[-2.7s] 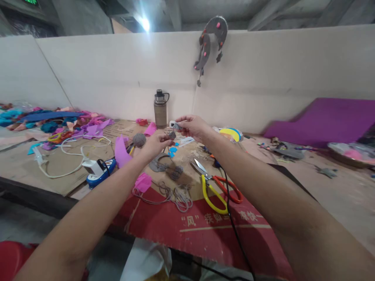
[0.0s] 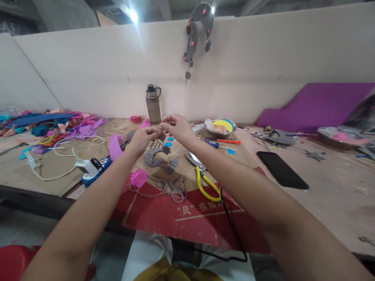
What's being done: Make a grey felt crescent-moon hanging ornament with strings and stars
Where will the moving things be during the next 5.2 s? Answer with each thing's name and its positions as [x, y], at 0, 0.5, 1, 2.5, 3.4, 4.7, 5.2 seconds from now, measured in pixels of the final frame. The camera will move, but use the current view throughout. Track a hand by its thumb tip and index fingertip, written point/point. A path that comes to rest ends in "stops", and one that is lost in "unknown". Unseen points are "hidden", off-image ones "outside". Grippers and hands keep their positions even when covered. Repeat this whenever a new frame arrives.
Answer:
string with grey felt stars: [162, 133] [143, 139] [142, 141] [155, 149] [165, 140] [171, 152] [169, 148]
left hand: [163, 132]/[162, 135] [139, 129]/[137, 133] [141, 131]/[140, 134] [155, 141]/[155, 142] [152, 137]/[151, 139] [163, 126]/[160, 130] [168, 133]/[167, 137]
right hand: [161, 124]/[162, 122] [166, 150]/[165, 149] [158, 151]/[156, 150] [152, 139]/[150, 140] [164, 130]/[165, 133] [167, 138]/[165, 139] [167, 133]/[167, 134]

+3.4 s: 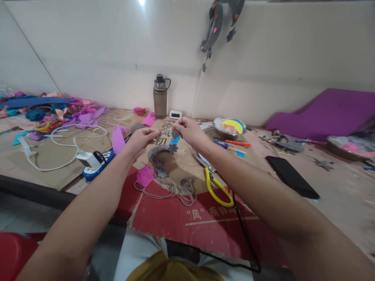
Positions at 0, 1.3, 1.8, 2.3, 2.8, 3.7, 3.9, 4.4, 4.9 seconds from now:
string with grey felt stars: [175, 136] [183, 150] [180, 145] [177, 147] [174, 148] [161, 143] [161, 143] [157, 143] [168, 152]
grey felt crescent moon: [155, 151] [155, 151] [155, 151] hidden hidden [162, 150] [162, 150] [164, 151] hidden
left hand: [161, 132]/[160, 134] [176, 120]/[172, 125] [181, 129]/[178, 133] [182, 129]/[184, 133] [183, 134]/[182, 136] [160, 129]/[162, 130] [160, 130]/[163, 130] [157, 129]/[159, 130] [177, 140]/[177, 144]
right hand: [175, 125]/[175, 128] [180, 134]/[177, 135] [180, 129]/[179, 130] [182, 125]/[183, 128] [179, 126]/[186, 126] [172, 153]/[169, 149] [174, 153]/[171, 149] [178, 156]/[177, 156] [175, 134]/[172, 139]

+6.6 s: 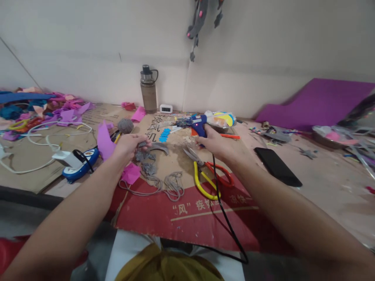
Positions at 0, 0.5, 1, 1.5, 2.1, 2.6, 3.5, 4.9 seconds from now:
blue hot glue gun: [195, 123] [177, 133] [175, 136] [176, 137] [174, 136] [174, 136] [174, 135] [170, 137]
right hand: [196, 138]/[194, 130] [179, 144]/[177, 138] [178, 146]/[177, 142] [178, 146]/[176, 142] [176, 145]/[175, 139] [178, 142]/[178, 146] [177, 142]/[175, 141] [177, 144]/[176, 145]

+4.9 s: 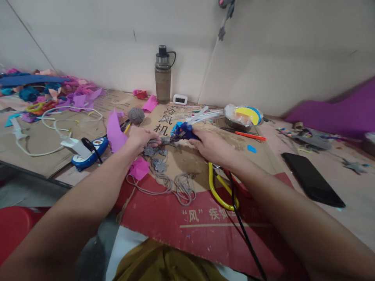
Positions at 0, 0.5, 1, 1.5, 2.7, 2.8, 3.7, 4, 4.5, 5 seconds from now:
blue hot glue gun: [185, 131] [186, 129] [190, 127] [190, 128] [189, 129] [190, 129] [194, 123] [207, 128] [210, 131] [213, 134]
string with grey felt stars: [150, 150] [150, 150] [150, 150] [150, 150] [150, 151] [150, 150] [150, 151] [150, 150] [158, 147] [158, 151]
left hand: [160, 136]/[160, 135] [159, 136]/[160, 135] [160, 136]/[160, 135] [160, 136]/[160, 136] [159, 136]/[159, 136] [159, 136]/[160, 137] [160, 136]/[159, 137] [161, 133]/[161, 136] [169, 129]/[169, 133] [170, 135]/[169, 138]
right hand: [191, 140]/[190, 141] [191, 138]/[188, 136] [193, 136]/[192, 138] [194, 135]/[194, 139] [192, 136]/[192, 140] [193, 136]/[194, 140] [200, 131]/[200, 134] [210, 129]/[209, 133] [184, 126]/[179, 118] [173, 127]/[174, 130]

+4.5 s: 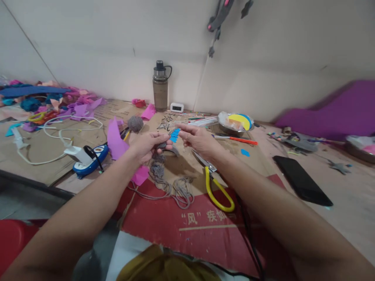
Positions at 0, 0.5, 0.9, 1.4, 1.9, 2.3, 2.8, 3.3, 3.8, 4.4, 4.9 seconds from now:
string with grey felt stars: [158, 153] [158, 157] [160, 158] [160, 160] stops
left hand: [168, 136]/[168, 139] [169, 142]/[168, 144] [168, 147]/[165, 149] [165, 150]/[165, 150] [166, 149]/[166, 151] [165, 148]/[164, 150] stops
right hand: [181, 133]/[177, 125] [172, 134]/[173, 137] [171, 139]/[171, 141] [169, 142]/[170, 142] [168, 142]/[170, 142] [169, 142]/[170, 142] [170, 141]/[170, 141] [174, 140]/[171, 140] [193, 140]/[188, 141] [178, 148]/[169, 148] [179, 147]/[170, 146]

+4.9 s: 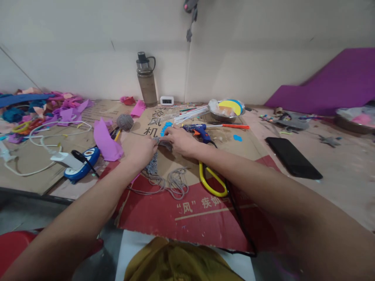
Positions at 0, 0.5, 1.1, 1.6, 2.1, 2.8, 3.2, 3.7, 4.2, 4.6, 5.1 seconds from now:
blue hot glue gun: [199, 130] [199, 130] [199, 130] [202, 120] [179, 130] [176, 132] [176, 132] [180, 131] [179, 131] [181, 128] [183, 127]
right hand: [170, 141]/[161, 141] [169, 140]/[161, 143] [203, 123]/[205, 126] [203, 130]/[206, 128] [179, 143]/[177, 138] [176, 142]/[177, 137] [175, 142]/[177, 139] [179, 143]/[179, 138] [180, 142]/[179, 137] [182, 140]/[182, 139] [183, 140]/[183, 137]

